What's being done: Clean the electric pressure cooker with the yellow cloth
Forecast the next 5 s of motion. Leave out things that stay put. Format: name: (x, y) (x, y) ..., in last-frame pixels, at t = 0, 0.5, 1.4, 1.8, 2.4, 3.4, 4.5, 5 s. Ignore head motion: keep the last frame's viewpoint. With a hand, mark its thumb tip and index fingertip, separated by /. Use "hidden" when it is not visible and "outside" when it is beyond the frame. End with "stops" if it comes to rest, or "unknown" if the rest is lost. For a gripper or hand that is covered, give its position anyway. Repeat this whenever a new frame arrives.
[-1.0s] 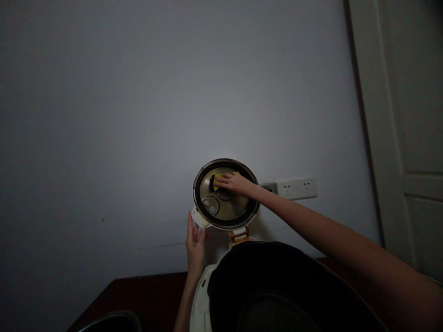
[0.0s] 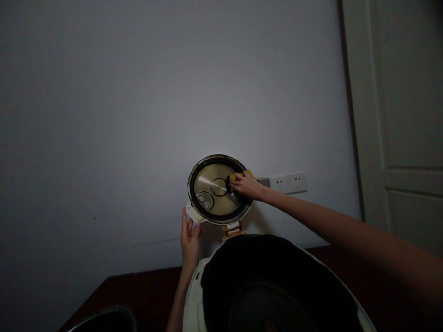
yellow cleaning cloth: (238, 179) (224, 197) (233, 187) (233, 177) (236, 184) (212, 197) stops
right hand: (235, 188)/(231, 186) (225, 207)/(217, 204) (233, 195)/(224, 191) (235, 184)/(228, 181) (243, 190)/(234, 187) (215, 204)/(207, 201) (211, 205)/(206, 206) (211, 202)/(207, 203)

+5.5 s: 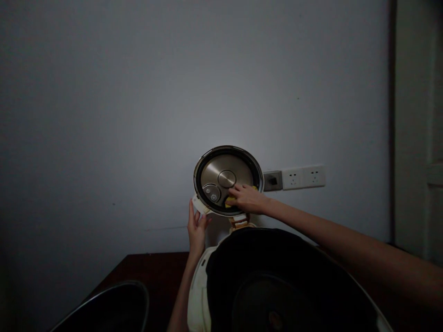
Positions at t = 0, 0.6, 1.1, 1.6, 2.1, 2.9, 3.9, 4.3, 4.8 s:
yellow cleaning cloth: (235, 198) (238, 191) (220, 182) (221, 183) (240, 194) (234, 201) (259, 186) (223, 201) (230, 176)
right hand: (233, 204)/(225, 204) (238, 196)/(230, 195) (213, 193)/(201, 190) (214, 193)/(203, 191) (233, 204)/(222, 205) (234, 206)/(219, 207) (247, 199)/(245, 198) (228, 206)/(222, 203) (239, 179)/(229, 177)

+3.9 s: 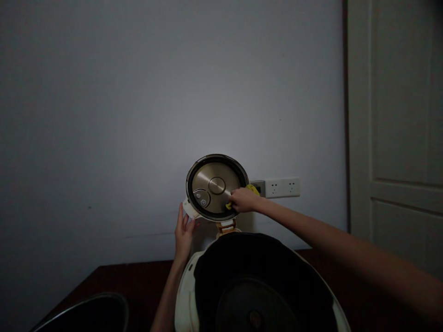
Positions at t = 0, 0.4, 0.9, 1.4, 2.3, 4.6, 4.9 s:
yellow cleaning cloth: (246, 194) (212, 207) (220, 183) (205, 157) (215, 158) (225, 153) (237, 157)
right hand: (234, 205)/(233, 205) (216, 212)/(210, 209) (228, 186)/(219, 184) (200, 171)/(194, 171) (208, 167)/(201, 164) (215, 161)/(211, 161) (226, 163)/(219, 160)

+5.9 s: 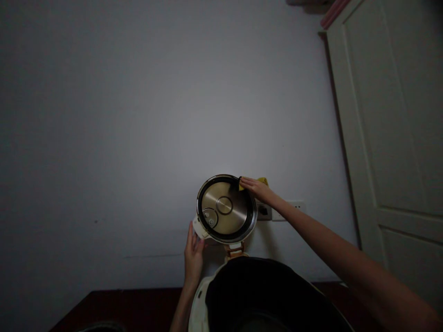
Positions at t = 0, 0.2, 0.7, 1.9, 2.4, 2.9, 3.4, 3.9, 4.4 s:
yellow cleaning cloth: (251, 184) (263, 198) (258, 232) (261, 220) (228, 237) (220, 233) (270, 203) (225, 236) (211, 235)
right hand: (248, 188)/(239, 185) (259, 202)/(250, 197) (259, 235)/(252, 236) (249, 233)/(251, 237) (233, 243)/(228, 241) (228, 238)/(217, 237) (255, 214)/(256, 219) (233, 237)/(222, 238) (211, 239)/(201, 238)

